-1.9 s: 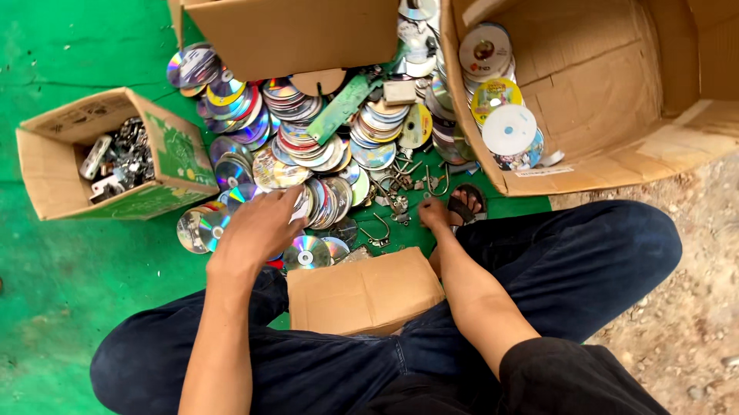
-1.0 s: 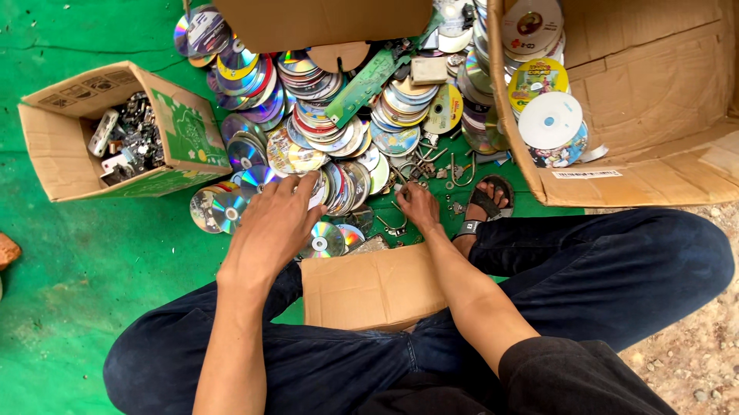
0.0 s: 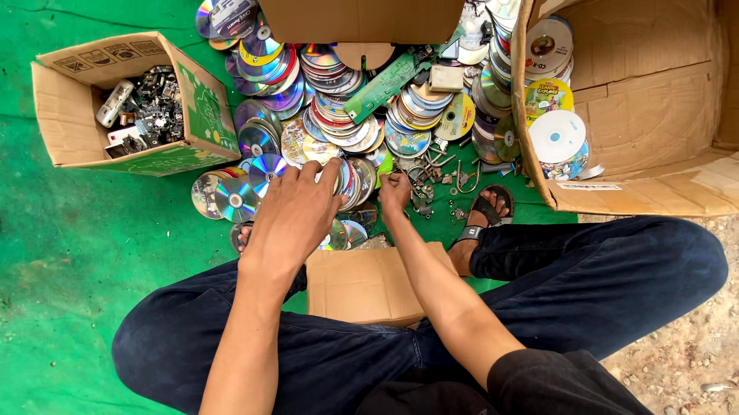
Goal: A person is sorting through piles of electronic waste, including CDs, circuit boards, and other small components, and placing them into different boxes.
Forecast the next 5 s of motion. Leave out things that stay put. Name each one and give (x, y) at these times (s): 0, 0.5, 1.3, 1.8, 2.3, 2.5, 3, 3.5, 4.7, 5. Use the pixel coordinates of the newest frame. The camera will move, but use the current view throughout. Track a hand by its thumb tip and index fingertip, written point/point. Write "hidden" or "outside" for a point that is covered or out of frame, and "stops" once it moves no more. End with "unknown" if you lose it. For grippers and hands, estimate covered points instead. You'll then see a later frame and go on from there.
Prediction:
small dark circuit board: hidden hidden hidden (465, 149) (379, 134) (351, 127) (368, 123) (383, 135) (360, 113) (358, 109)
lime green and white CD: (382, 168) (380, 168) (371, 178) stops
left hand: (338, 200)/(335, 165) (337, 198)/(335, 165) (340, 194)/(339, 162) (347, 189)/(344, 156) (347, 148)/(339, 127) (346, 134)/(338, 113) (358, 122)/(366, 119) (383, 125)/(380, 111) (335, 117)/(324, 85) (328, 114)/(315, 88)
right hand: (382, 173)/(388, 177) (372, 183)/(386, 186) (441, 149)/(451, 149) (462, 151)/(466, 153) (395, 119)/(397, 125) (358, 131)/(365, 140) (381, 119)/(382, 122) (389, 137)/(393, 140) (392, 113)/(388, 69) (390, 104)/(390, 75)

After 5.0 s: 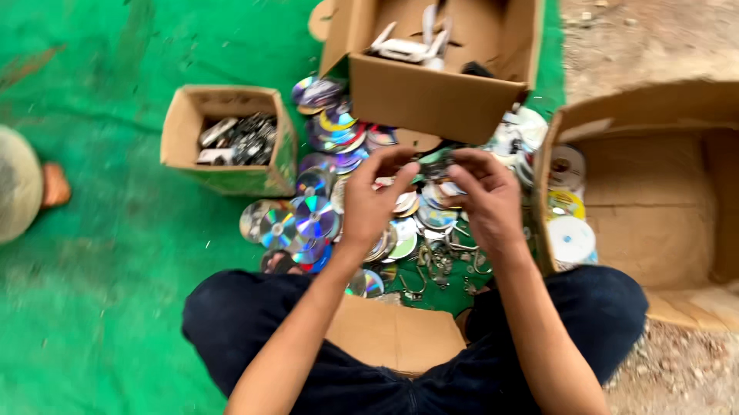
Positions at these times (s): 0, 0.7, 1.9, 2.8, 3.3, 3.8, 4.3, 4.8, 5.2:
small dark circuit board: (433, 168) (247, 142) hidden hidden hidden hidden hidden hidden hidden
small black board with orange ribbon cable: (388, 275) (388, 275) (388, 275) (390, 273) (464, 200) (472, 189) (471, 186) (472, 185) (477, 183)
left hand: (417, 165)/(411, 147) (343, 177)/(352, 163) (389, 150)/(387, 144) (397, 136)/(396, 127) (457, 181)/(441, 168) (457, 189)/(456, 190) (453, 191)/(454, 189) (455, 189)/(455, 186) (462, 191)/(459, 186)
right hand: (454, 171)/(457, 153) (252, 134)/(250, 132) (431, 265)/(427, 263) (390, 283)/(389, 267) (462, 217)/(471, 181) (466, 211)/(478, 175) (474, 202)/(475, 185) (474, 199)/(474, 188) (480, 196)/(479, 188)

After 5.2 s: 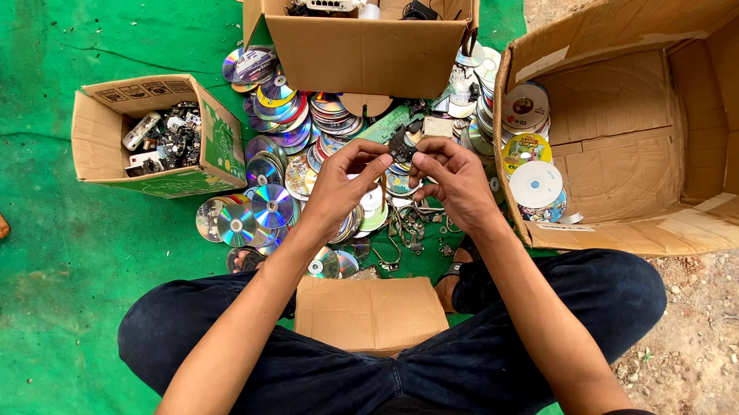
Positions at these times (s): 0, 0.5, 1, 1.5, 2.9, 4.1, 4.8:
small black board with orange ribbon cable: (401, 148) (402, 146) (393, 155) (362, 142) hidden hidden hidden
left hand: (391, 158)/(390, 151) (393, 150)/(394, 136) (393, 161)/(386, 142) (339, 161)/(326, 146) (278, 146)/(270, 129) (330, 128)/(321, 113) (331, 140)/(319, 122)
right hand: (416, 158)/(415, 149) (412, 163)/(416, 149) (405, 167)/(414, 147) (377, 150)/(380, 136) (410, 215)/(412, 212) (410, 209)/(418, 215) (410, 212)/(409, 218)

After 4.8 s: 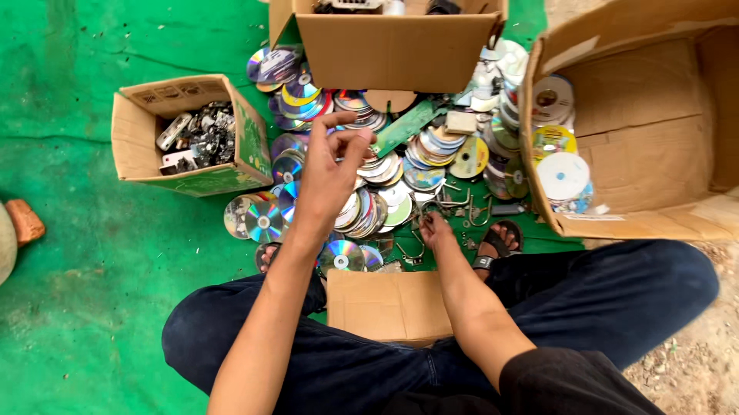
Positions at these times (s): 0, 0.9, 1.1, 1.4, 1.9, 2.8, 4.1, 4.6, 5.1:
small grey-green circuit board: (425, 218) (396, 152) (394, 136) (411, 125) (414, 136) (184, 126) hidden hidden hidden
left hand: (369, 133)/(354, 117) (387, 153)/(382, 137) (383, 144)/(380, 123) (384, 129)/(395, 111) (403, 143)/(395, 131) (286, 154)/(303, 146) (362, 121)/(358, 112) (362, 116)/(359, 106) (357, 115)/(355, 105)
right hand: (427, 210)/(426, 216) (410, 147)/(400, 127) (422, 135)/(407, 125) (429, 135)/(431, 110) (431, 144)/(430, 125) (183, 114)/(183, 114) (448, 220)/(445, 219) (441, 205)/(442, 197) (429, 202)/(434, 188)

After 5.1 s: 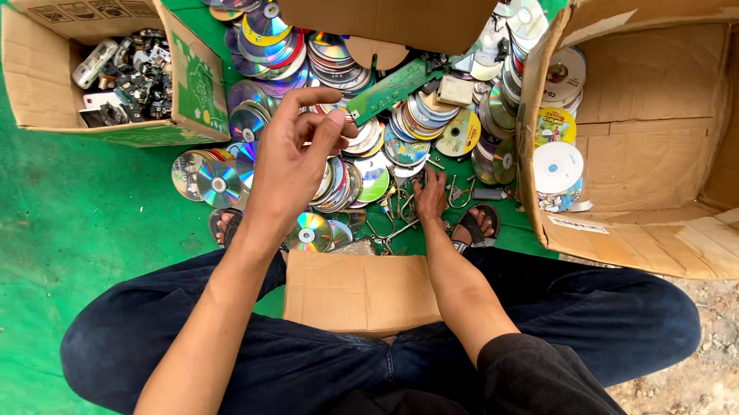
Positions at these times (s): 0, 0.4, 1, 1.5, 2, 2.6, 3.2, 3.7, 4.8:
small square circuit board with connector: (425, 175) (438, 153) (406, 153) (411, 150) (419, 151) (401, 139) (132, 67) hidden hidden
left hand: (341, 114)/(340, 96) (346, 110)/(345, 93) (396, 164)/(389, 139) (401, 168)/(391, 144) (401, 170)/(388, 133) (367, 159)/(353, 134) (255, 188)/(291, 172) (264, 181)/(281, 157) (323, 135)/(316, 121)
right hand: (415, 183)/(423, 167) (428, 153)/(437, 153) (424, 152)/(424, 145) (435, 149)/(428, 136) (435, 163)/(454, 135) (405, 143)/(409, 127) (131, 63)/(125, 64) (375, 170)/(377, 165) (352, 171)/(358, 173)

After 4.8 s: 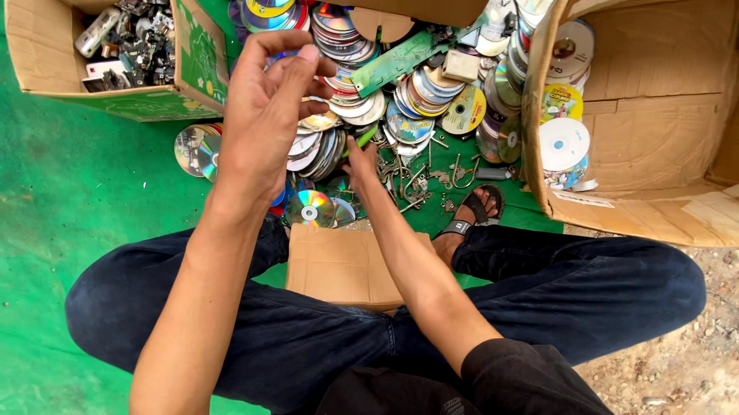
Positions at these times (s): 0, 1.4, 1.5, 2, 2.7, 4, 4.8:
rectangular green circuit board: hidden (385, 189) (389, 181) (424, 93) (442, 73) hidden (165, 18)
lime green and white CD: (364, 138) (381, 139) stops
left hand: (312, 54)/(306, 45) (327, 59)/(327, 53) (327, 58)/(327, 52) (399, 98)/(392, 83) (410, 104)/(410, 71) (251, 70)/(261, 62) (287, 65)/(267, 54)
right hand: (350, 139)/(356, 143) (379, 184)/(384, 181) (387, 168)/(392, 165) (464, 86)/(469, 88) (489, 98)/(504, 62) (254, 54)/(256, 51) (394, 151)/(397, 146)

